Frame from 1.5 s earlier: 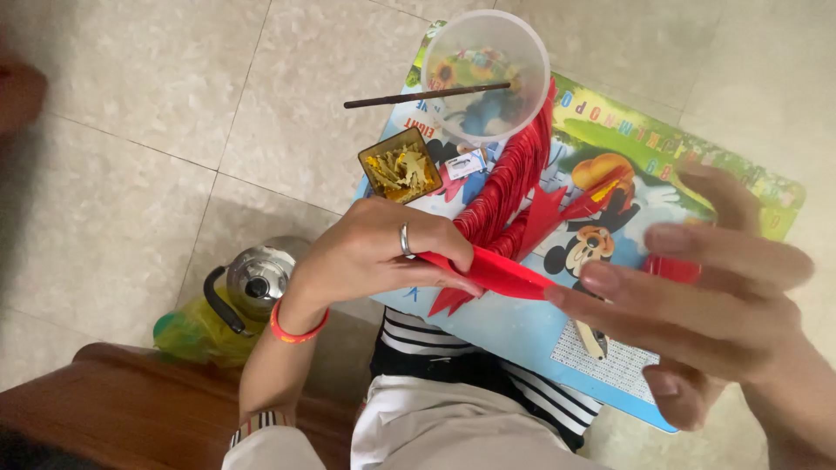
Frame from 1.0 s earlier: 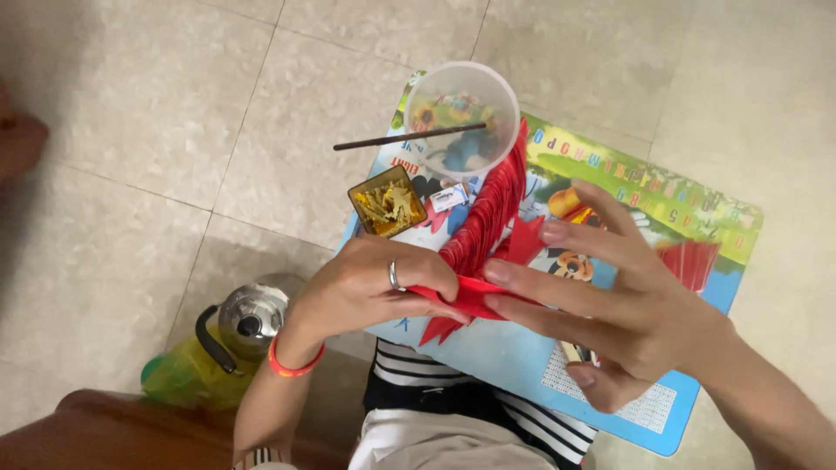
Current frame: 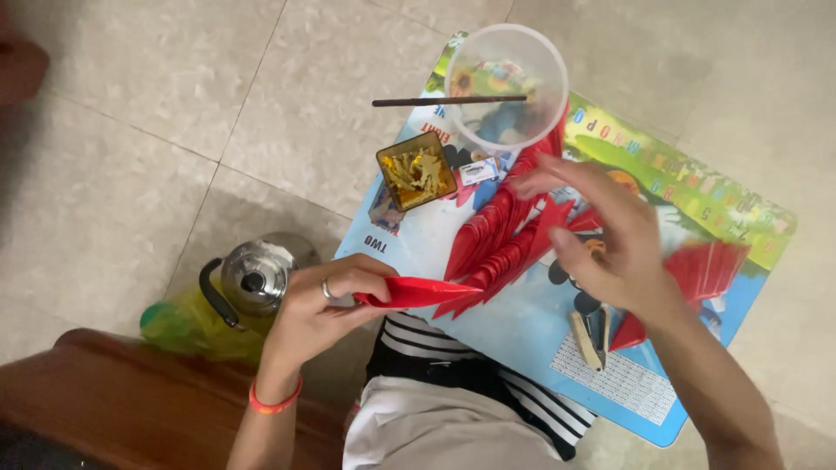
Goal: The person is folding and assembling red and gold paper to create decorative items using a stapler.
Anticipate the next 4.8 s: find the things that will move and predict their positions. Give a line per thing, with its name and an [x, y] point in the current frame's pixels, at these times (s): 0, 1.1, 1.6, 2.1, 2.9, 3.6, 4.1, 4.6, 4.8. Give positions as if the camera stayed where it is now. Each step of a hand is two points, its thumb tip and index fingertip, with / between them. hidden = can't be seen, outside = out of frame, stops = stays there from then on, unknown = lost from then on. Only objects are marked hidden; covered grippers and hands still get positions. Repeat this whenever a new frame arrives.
folded red paper cone: [415, 292] [421, 254] [443, 264] [483, 273] [508, 266] [567, 291] [565, 292] [578, 295] [580, 299]
gold foil strip: hidden hidden [454, 250] [469, 276] [548, 287] [586, 312] [582, 294] stops
left hand: [394, 309]/[381, 294] [411, 265]/[410, 254] [438, 262]/[444, 255] [452, 283]/[450, 275] [485, 266]/[490, 238] [552, 289]/[561, 274] [559, 294]/[569, 277] [572, 297]/[578, 277] [572, 305]/[578, 282]
right hand: [547, 230]/[539, 169] [469, 231]/[480, 161] [455, 277]/[455, 254] [465, 285]/[458, 212] [553, 298]/[573, 234] [589, 322]/[623, 276] [583, 300]/[612, 252] [580, 298]/[635, 246] [579, 307]/[625, 244]

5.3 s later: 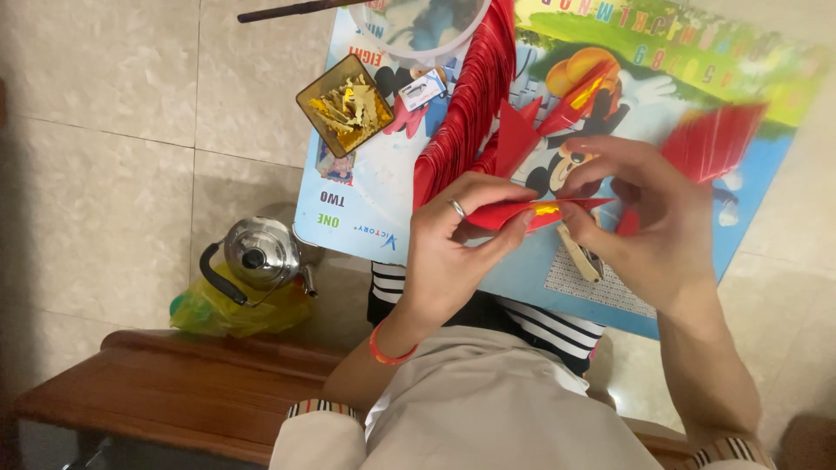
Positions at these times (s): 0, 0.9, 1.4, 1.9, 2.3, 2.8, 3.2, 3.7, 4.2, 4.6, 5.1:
folded red paper cone: [533, 213] [525, 212] [520, 212] [516, 210] [517, 207] [541, 200] [589, 173] [615, 149] [595, 99] [639, 132] [633, 146]
gold foil strip: [546, 209] [541, 206] [537, 208] [535, 205] [536, 202] [564, 189] [595, 163] [629, 134] [606, 95] [647, 133] hidden
nested red and gold paper cones: [576, 101] [576, 101] [576, 101] [576, 101] [576, 101] [576, 101] [576, 101] [580, 88] [583, 109] [621, 140] [609, 156]
left hand: [528, 221]/[525, 193] [517, 217]/[521, 190] [512, 220]/[518, 191] [511, 217]/[517, 188] [511, 214]/[515, 188] [539, 220]/[539, 190] [578, 207]/[570, 164] [573, 149]/[559, 81] [556, 136]/[552, 101] [591, 170]/[603, 120] [585, 177]/[597, 128]
right hand: [564, 213]/[579, 148] [581, 214]/[582, 153] [569, 215]/[570, 152] [566, 214]/[569, 144] [566, 215]/[568, 147] [575, 216]/[587, 164] [622, 149]/[645, 102] [659, 124]/[684, 76] [645, 138]/[673, 73] [649, 151]/[643, 92] [630, 161]/[624, 102]

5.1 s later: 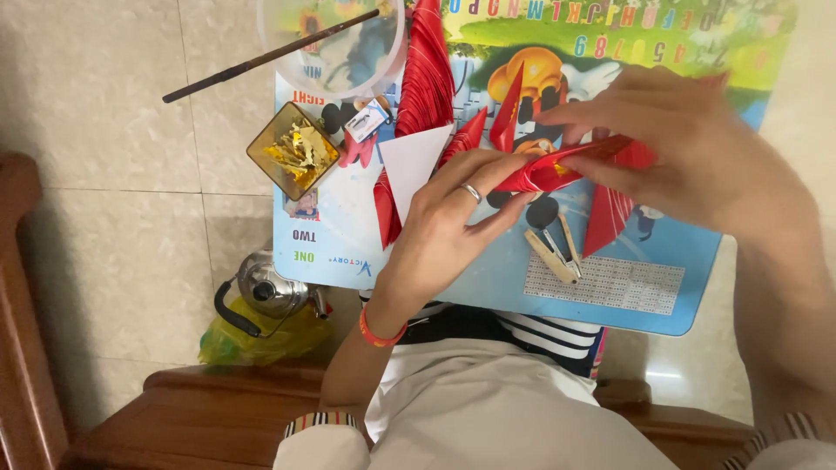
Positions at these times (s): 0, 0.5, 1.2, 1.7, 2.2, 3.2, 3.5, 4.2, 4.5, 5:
folded red paper cone: [568, 162] [571, 172] [557, 179] [557, 181] [555, 180] [542, 155] [451, 152] [471, 138] [521, 158] [554, 188]
gold foil strip: hidden hidden [565, 176] [565, 179] [562, 176] [552, 154] [460, 148] [480, 131] [525, 154] [559, 183]
nested red and gold paper cones: [549, 174] [554, 185] [542, 191] [543, 192] [541, 191] [526, 168] [441, 164] [456, 156] [510, 182] [543, 222]
folded red paper cone: [507, 115] [507, 115] [507, 115] [507, 115] [507, 115] [507, 115] [513, 119] [555, 120] [555, 136] [535, 176]
left hand: [528, 198]/[523, 152] [530, 209]/[527, 163] [514, 216]/[513, 167] [514, 218]/[512, 171] [514, 218]/[512, 171] [491, 197]/[484, 149] [421, 195]/[404, 159] [447, 196]/[428, 162] [482, 209]/[473, 171] [517, 240]/[502, 200]
right hand: [573, 176]/[548, 119] [581, 184]/[557, 131] [605, 176]/[578, 128] [606, 170]/[579, 131] [602, 177]/[579, 135] [635, 168]/[618, 103] [540, 143]/[530, 91] [558, 170]/[570, 110] [533, 216]/[555, 145] [569, 183]/[599, 118]

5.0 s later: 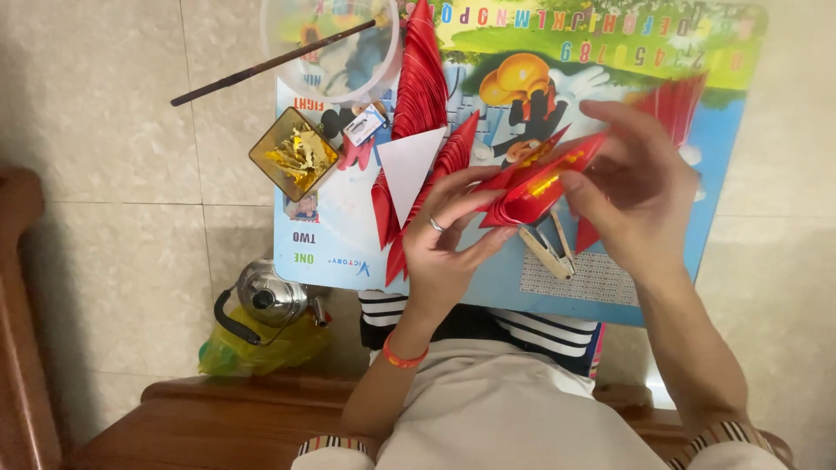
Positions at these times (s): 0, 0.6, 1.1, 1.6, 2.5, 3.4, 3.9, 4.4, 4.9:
folded red paper cone: [549, 180] [633, 159] [534, 185] [532, 178] [527, 160] stops
gold foil strip: [554, 175] [640, 157] hidden hidden [533, 158] stops
nested red and gold paper cones: [537, 193] [611, 172] [528, 192] [525, 165] stops
folded red paper cone: [529, 159] [511, 177] [491, 167] [508, 172] [513, 202] [516, 210] [516, 213] [513, 212] [519, 206]
left hand: [515, 232]/[500, 192] [489, 214]/[473, 173] [470, 207]/[447, 162] [482, 210]/[461, 164] [495, 218]/[487, 170] [516, 211]/[514, 187] [514, 213]/[512, 190] [509, 214]/[510, 191] [507, 212]/[510, 188]
right hand: [564, 176]/[589, 113] [654, 149]/[719, 92] [550, 174]/[563, 124] [586, 146]/[591, 101] [555, 193]/[542, 117] [577, 204]/[564, 135] [572, 212]/[555, 135] [571, 208]/[549, 133] [580, 211]/[560, 137]

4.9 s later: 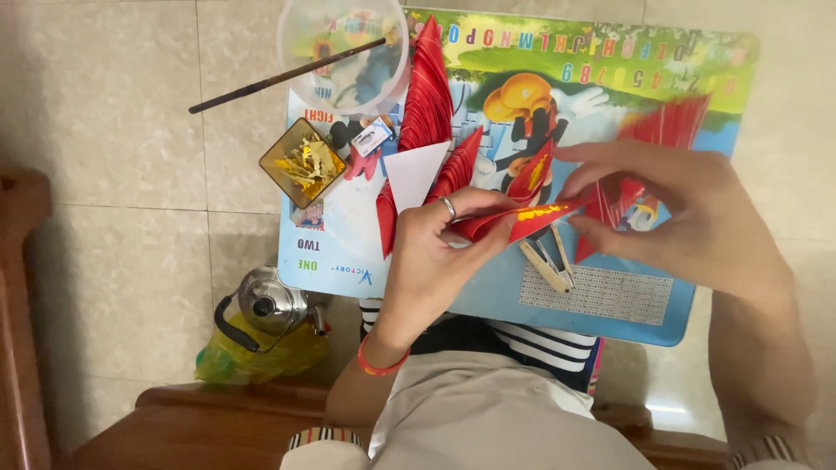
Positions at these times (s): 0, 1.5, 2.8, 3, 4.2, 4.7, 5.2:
folded red paper cone: [532, 174] [532, 174] [532, 174] [532, 174] [544, 184] [555, 193] hidden
gold foil strip: [537, 171] [537, 171] [537, 171] [537, 171] [549, 182] [559, 190] hidden
nested red and gold paper cones: [529, 179] [529, 179] [529, 179] [529, 179] [538, 190] [547, 200] [559, 202]
folded red paper cone: [522, 219] [532, 227] [541, 215] [551, 222] [636, 190] [613, 189] [581, 196]
left hand: [510, 225]/[514, 203] [520, 227]/[518, 204] [521, 218]/[521, 200] [526, 217]/[529, 203] [517, 213]/[513, 178] [518, 222]/[523, 175] [521, 224]/[530, 176]
right hand: [581, 227]/[564, 155] [568, 226]/[553, 150] [586, 217]/[577, 155] [569, 234]/[576, 160] [651, 194]/[673, 138] [633, 195]/[653, 142] [620, 189]/[628, 146]

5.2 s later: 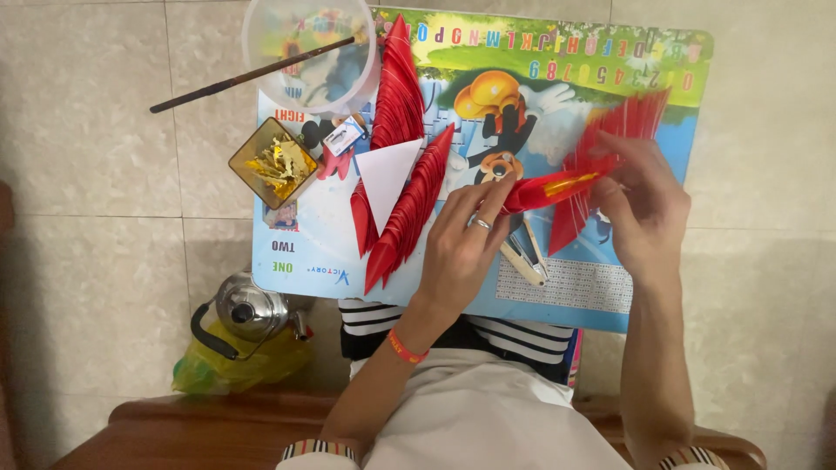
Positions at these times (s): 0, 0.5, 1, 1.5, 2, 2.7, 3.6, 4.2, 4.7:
nested red and gold paper cones: [541, 195] [536, 194] [501, 122] [488, 127] stops
folded red paper cone: [562, 187] [553, 186] [506, 113] [492, 119] stops
fanned stack of folded red papers: [606, 150] [606, 150] [614, 163] [606, 156] [589, 144] [605, 148] [628, 143] stops
left hand: [505, 220]/[512, 171] [506, 220]/[513, 169] [502, 157]/[483, 112] [518, 192]/[508, 155] [574, 234]/[559, 186] [562, 226]/[553, 180] [544, 228]/[541, 195] stops
right hand: [599, 183]/[605, 141] [590, 179]/[583, 137] [633, 175]/[652, 151] [591, 182]/[634, 139] [647, 150]/[654, 114] [642, 156]/[690, 112] [564, 187]/[591, 143] [575, 194]/[600, 149] [550, 204]/[585, 147]

